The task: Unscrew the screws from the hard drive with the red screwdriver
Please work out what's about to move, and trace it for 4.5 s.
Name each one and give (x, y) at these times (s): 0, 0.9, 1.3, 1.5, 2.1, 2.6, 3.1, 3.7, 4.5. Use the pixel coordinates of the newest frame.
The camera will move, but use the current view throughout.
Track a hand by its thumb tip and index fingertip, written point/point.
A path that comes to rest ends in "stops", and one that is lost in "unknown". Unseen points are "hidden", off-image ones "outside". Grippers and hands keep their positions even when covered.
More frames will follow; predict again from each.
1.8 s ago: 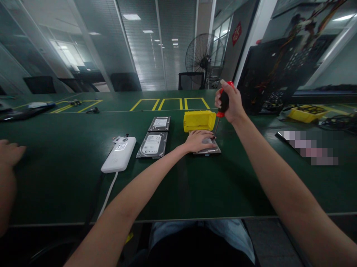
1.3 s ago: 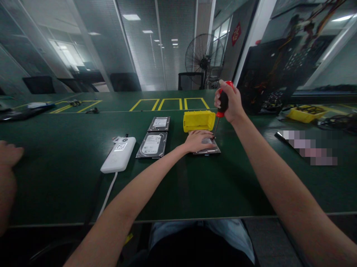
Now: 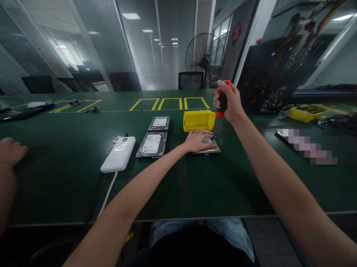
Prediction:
right hand: (221, 81)/(220, 89) (220, 81)/(219, 90) (220, 81)/(219, 89) (220, 81)/(219, 90) (220, 81)/(219, 90) (219, 82)/(218, 90) (219, 82)/(218, 90) (219, 84)/(218, 89) (209, 92)/(214, 89)

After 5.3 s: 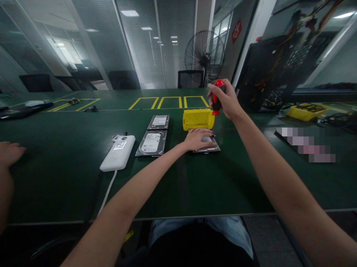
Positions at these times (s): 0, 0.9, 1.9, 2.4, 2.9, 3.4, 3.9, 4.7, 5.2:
right hand: (213, 85)/(214, 88) (212, 83)/(212, 86) (211, 82)/(212, 91) (215, 82)/(214, 89) (213, 84)/(214, 90) (217, 80)/(212, 85) (207, 90)/(211, 88) (212, 85)/(208, 83) (212, 86)/(207, 84)

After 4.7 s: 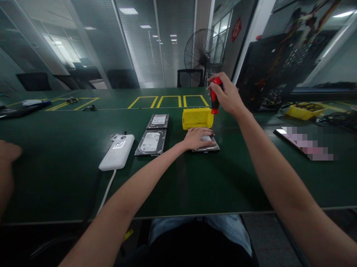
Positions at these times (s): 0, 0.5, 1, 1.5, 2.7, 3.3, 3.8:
right hand: (212, 83)/(208, 81) (211, 84)/(207, 82) (212, 84)/(206, 82) (212, 84)/(206, 83) (209, 86)/(208, 83) (208, 90)/(210, 81) (216, 77)/(215, 84)

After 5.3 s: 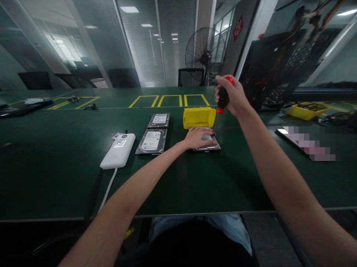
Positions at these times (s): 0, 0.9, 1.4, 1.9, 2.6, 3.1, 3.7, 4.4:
right hand: (218, 77)/(221, 83) (216, 80)/(221, 84) (219, 77)/(220, 84) (225, 71)/(218, 85) (219, 76)/(221, 85) (228, 71)/(220, 85) (218, 79)/(221, 83) (223, 74)/(221, 84)

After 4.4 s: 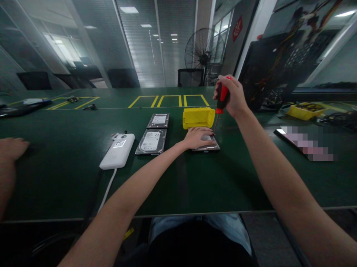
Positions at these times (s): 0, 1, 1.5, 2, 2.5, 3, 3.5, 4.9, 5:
red and black screwdriver: (221, 105) (220, 104) (220, 104) (219, 104) (221, 105) (223, 104) (223, 101) (258, 72) (257, 73)

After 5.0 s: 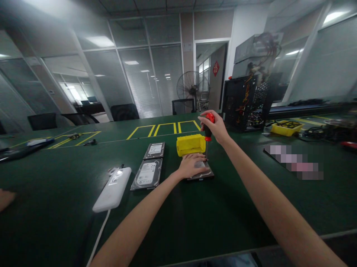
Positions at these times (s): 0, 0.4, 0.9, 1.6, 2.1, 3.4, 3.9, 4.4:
red and black screwdriver: (208, 133) (206, 134) (207, 135) (220, 126) (230, 151) (224, 157) stops
right hand: (201, 119)/(203, 117) (207, 113)/(204, 118) (205, 116)/(209, 117) (225, 111)/(229, 109) (225, 139)/(224, 140) (217, 147)/(220, 143) stops

